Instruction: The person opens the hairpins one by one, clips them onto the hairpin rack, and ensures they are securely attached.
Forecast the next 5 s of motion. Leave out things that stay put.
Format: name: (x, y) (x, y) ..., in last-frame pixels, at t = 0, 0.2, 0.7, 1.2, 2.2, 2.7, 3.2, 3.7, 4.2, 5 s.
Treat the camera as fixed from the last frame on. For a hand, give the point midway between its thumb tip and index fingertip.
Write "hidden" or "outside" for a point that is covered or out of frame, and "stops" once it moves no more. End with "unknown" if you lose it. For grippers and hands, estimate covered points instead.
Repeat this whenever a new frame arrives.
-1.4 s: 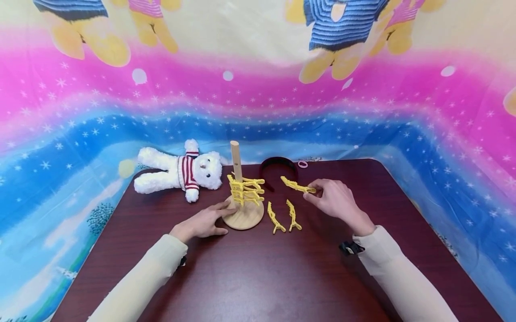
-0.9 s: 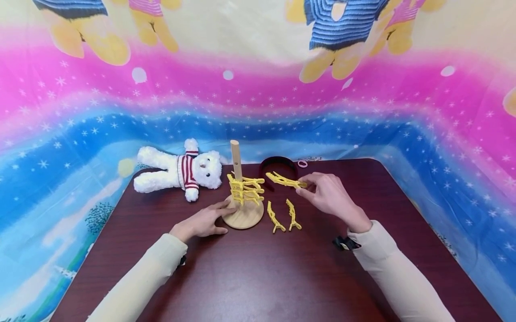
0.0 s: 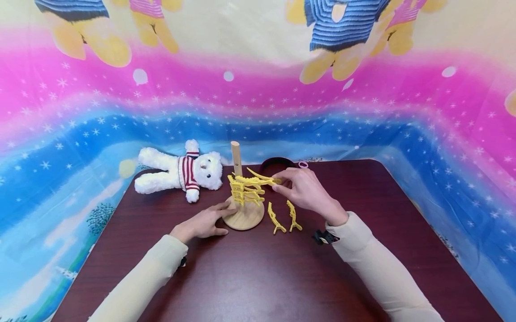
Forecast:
yellow hair clip: (261, 179) (253, 179) (245, 176) stops
right hand: (274, 184) (269, 183) (260, 179) (258, 178) (261, 174) (276, 179) (289, 193) (295, 213) (297, 225) (300, 225)

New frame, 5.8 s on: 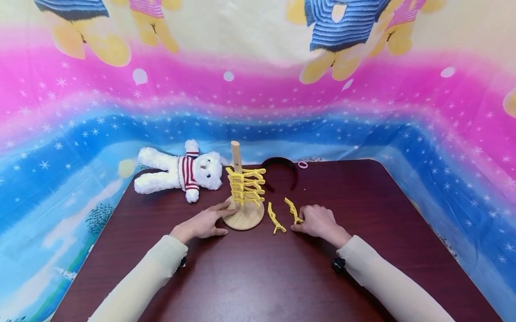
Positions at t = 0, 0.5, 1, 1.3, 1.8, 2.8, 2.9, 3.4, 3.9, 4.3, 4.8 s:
yellow hair clip: (293, 212) (296, 206) (296, 198) (294, 189) (288, 175) (260, 165) (256, 165) (247, 166) stops
right hand: (300, 227) (305, 220) (306, 206) (304, 197) (299, 184) (273, 174) (270, 173) (260, 170) stops

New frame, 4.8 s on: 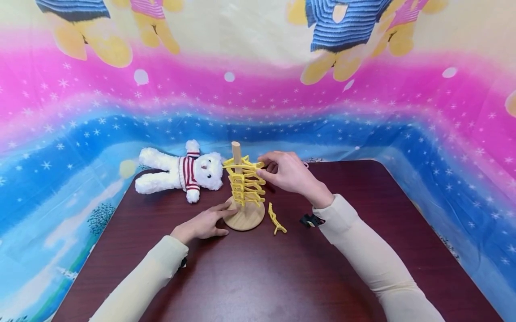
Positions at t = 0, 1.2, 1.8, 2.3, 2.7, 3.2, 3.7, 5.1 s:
yellow hair clip: (275, 219) (275, 219) (275, 219) (274, 218) (275, 217) (276, 216) (278, 214) (288, 180)
right hand: (259, 168) (280, 197) (281, 215) (279, 227) (282, 225) (286, 228) (290, 226) (300, 185)

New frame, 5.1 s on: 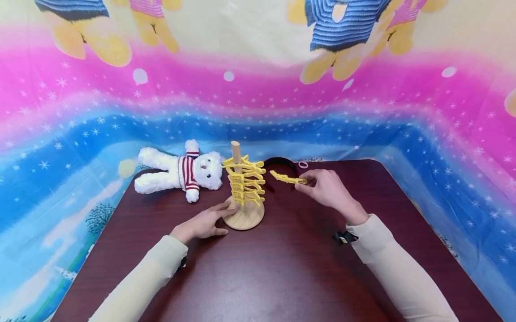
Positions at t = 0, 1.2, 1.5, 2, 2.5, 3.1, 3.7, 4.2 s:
yellow hair clip: (288, 180) (274, 160) (267, 159) (253, 158) (246, 159) (241, 158) (244, 156) hidden
right hand: (300, 184) (291, 164) (284, 164) (271, 162) (264, 162) (258, 159) (258, 156) unknown

